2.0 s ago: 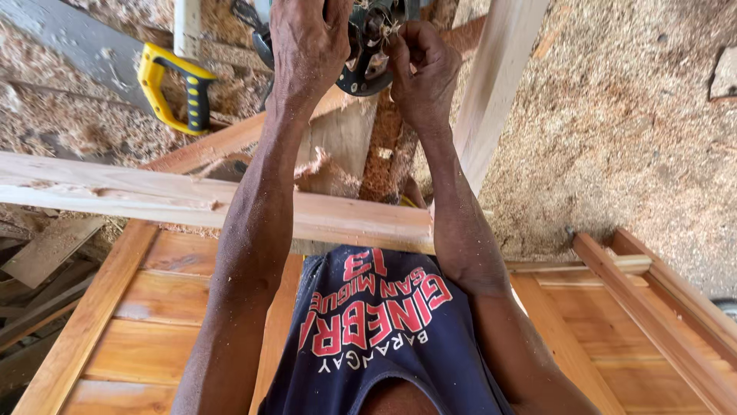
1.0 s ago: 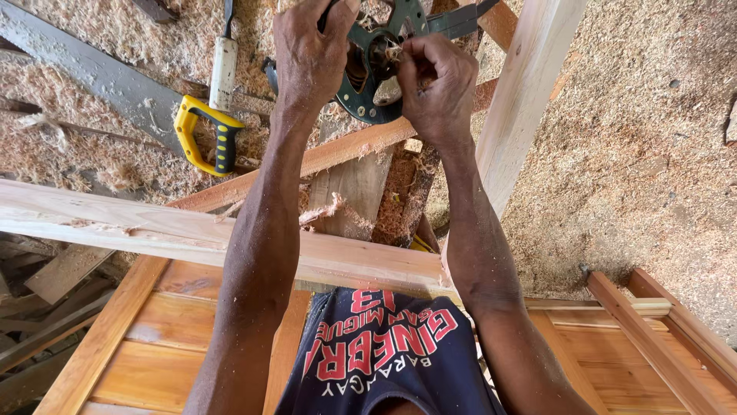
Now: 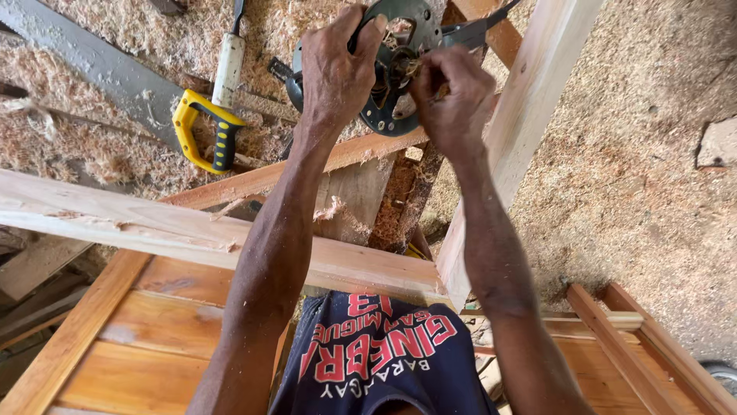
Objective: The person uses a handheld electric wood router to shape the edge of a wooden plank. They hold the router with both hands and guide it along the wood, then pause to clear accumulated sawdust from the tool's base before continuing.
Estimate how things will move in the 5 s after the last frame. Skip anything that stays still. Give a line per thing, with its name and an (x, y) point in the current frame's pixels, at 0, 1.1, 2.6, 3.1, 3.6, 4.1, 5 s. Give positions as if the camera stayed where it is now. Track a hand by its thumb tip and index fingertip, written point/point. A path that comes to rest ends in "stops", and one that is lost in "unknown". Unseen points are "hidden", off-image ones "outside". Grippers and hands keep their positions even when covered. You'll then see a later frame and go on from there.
left hand: (380, 17)/(376, 10) (378, 24)/(371, 11) (378, 21)/(374, 9) (377, 23)/(376, 14) (374, 24)/(369, 12) (371, 18)/outside (377, 17)/outside
right hand: (428, 57)/(425, 63) (439, 56)/(434, 65) (428, 61)/(422, 71) (441, 36)/(431, 41) (400, 74)/(394, 69) (412, 78)/(411, 82) (407, 72)/(406, 88)

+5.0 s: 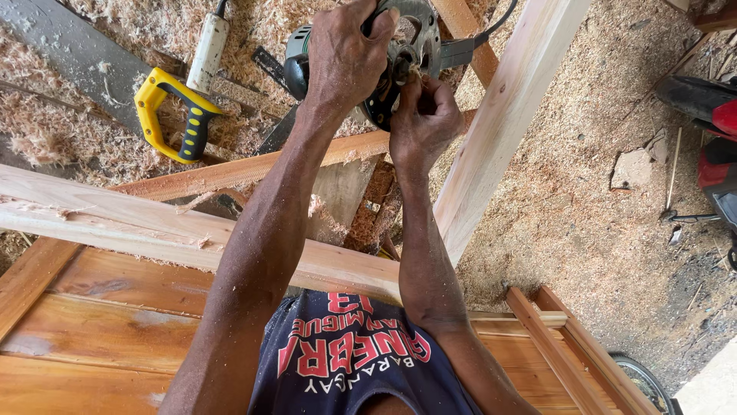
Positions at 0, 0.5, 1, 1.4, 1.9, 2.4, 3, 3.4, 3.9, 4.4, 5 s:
green electric wood router: (375, 60) (375, 60) (380, 64) (380, 62) (374, 82) (378, 73) (372, 64) (369, 65) (368, 65) (373, 69) (374, 65)
left hand: (393, 18)/outside (392, 22)/(385, 13) outside/(384, 12) (389, 15)/(375, 36) (393, 46)/(379, 65) (395, 42)/(389, 27) (392, 32)/(386, 26) (393, 28)/(383, 27) (395, 34)/(389, 15) (398, 33)/(390, 24) (393, 28)/(384, 32)
right hand: (414, 75)/(411, 90) (424, 78)/(419, 79) (457, 44)/(449, 57) (420, 69)/(422, 58) (425, 87)/(418, 83) (425, 81)/(416, 87) (415, 88)/(412, 89) (410, 84)/(410, 99) (429, 81)/(419, 79) (429, 77)/(423, 81) (427, 85)/(424, 97)

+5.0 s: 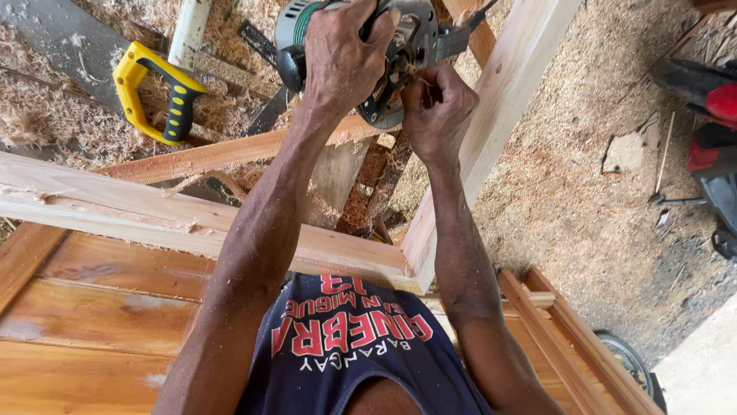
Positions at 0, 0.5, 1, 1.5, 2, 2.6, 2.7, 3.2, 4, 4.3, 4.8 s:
green electric wood router: (371, 53) (370, 56) (373, 47) (374, 47) (369, 54) (365, 51) (363, 54) (370, 47) (363, 46) (358, 46) (377, 20)
left hand: (392, 14)/(381, 17) (387, 19)/outside (386, 16)/(383, 12) outside outside (385, 6)/(376, 15) (383, 3)/(377, 13) (382, 7)/(376, 22) outside outside outside
right hand: (425, 75)/(422, 89) (428, 65)/(425, 77) (464, 67)/(455, 71) (429, 64)/(424, 69) (427, 64)/(427, 67) (425, 56)/(424, 59) (423, 57)/(423, 63) (484, 27)/(478, 36) (412, 69)/(417, 60) (412, 52)/(419, 51) (426, 34)/(426, 32)

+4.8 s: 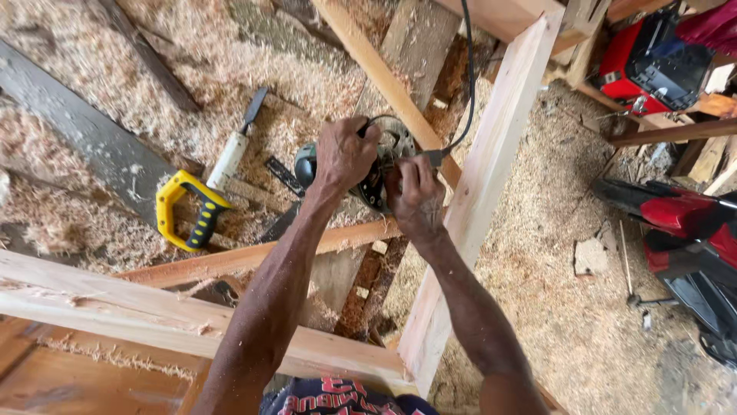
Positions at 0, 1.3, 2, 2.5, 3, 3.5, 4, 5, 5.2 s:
left hand: (373, 129)/(368, 146) (375, 140)/(367, 154) (371, 138)/(364, 128) (374, 140)/(365, 146) (374, 139)/(364, 145) (379, 136)/(369, 144) (375, 135)/(369, 133) (372, 142)/(368, 151) (374, 142)/(368, 153)
right hand: (400, 170)/(400, 169) (415, 151)/(422, 150) (404, 178)/(400, 182) (406, 171)/(406, 176) (401, 188)/(403, 189) (411, 170)/(404, 168) (406, 171)/(402, 173) (402, 175)/(399, 176) (402, 179)/(399, 181)

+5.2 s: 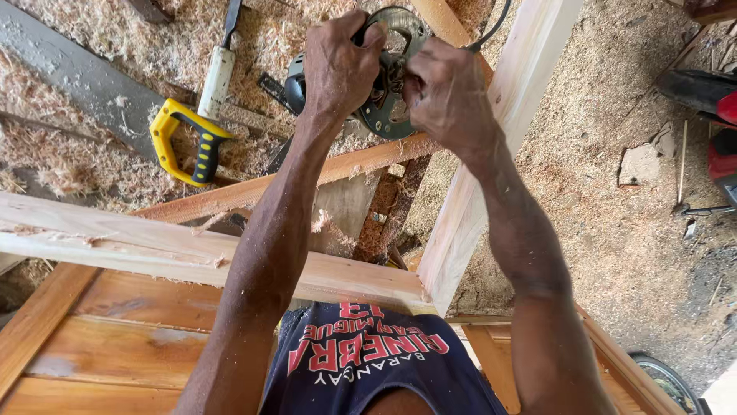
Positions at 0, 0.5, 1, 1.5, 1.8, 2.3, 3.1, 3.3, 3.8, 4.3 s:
right hand: (415, 75)/(411, 77) (411, 85)/(414, 70) (423, 72)/(420, 79) (447, 67)/(438, 73) (412, 76)/(414, 77) (418, 79)/(417, 86) (411, 76)/(409, 76) (418, 78)/(413, 76) (423, 58)/(419, 66) (423, 75)/(422, 79)

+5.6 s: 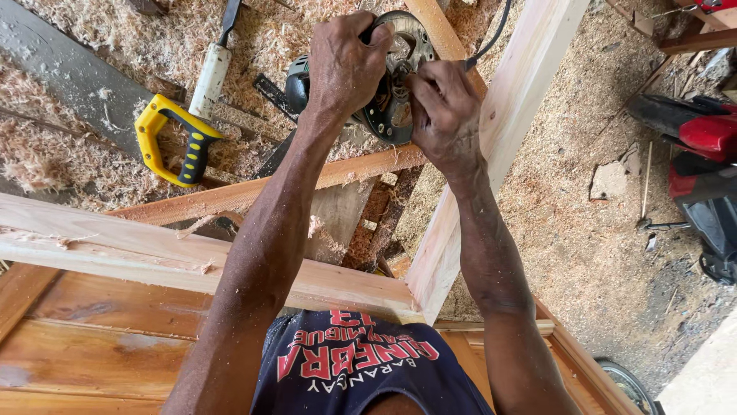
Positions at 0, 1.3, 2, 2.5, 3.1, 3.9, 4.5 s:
right hand: (412, 83)/(409, 75) (420, 89)/(418, 92) (426, 88)/(425, 87) (460, 63)/(453, 66) (406, 87)/(405, 83) (433, 93)/(422, 92) (444, 101)/(436, 109)

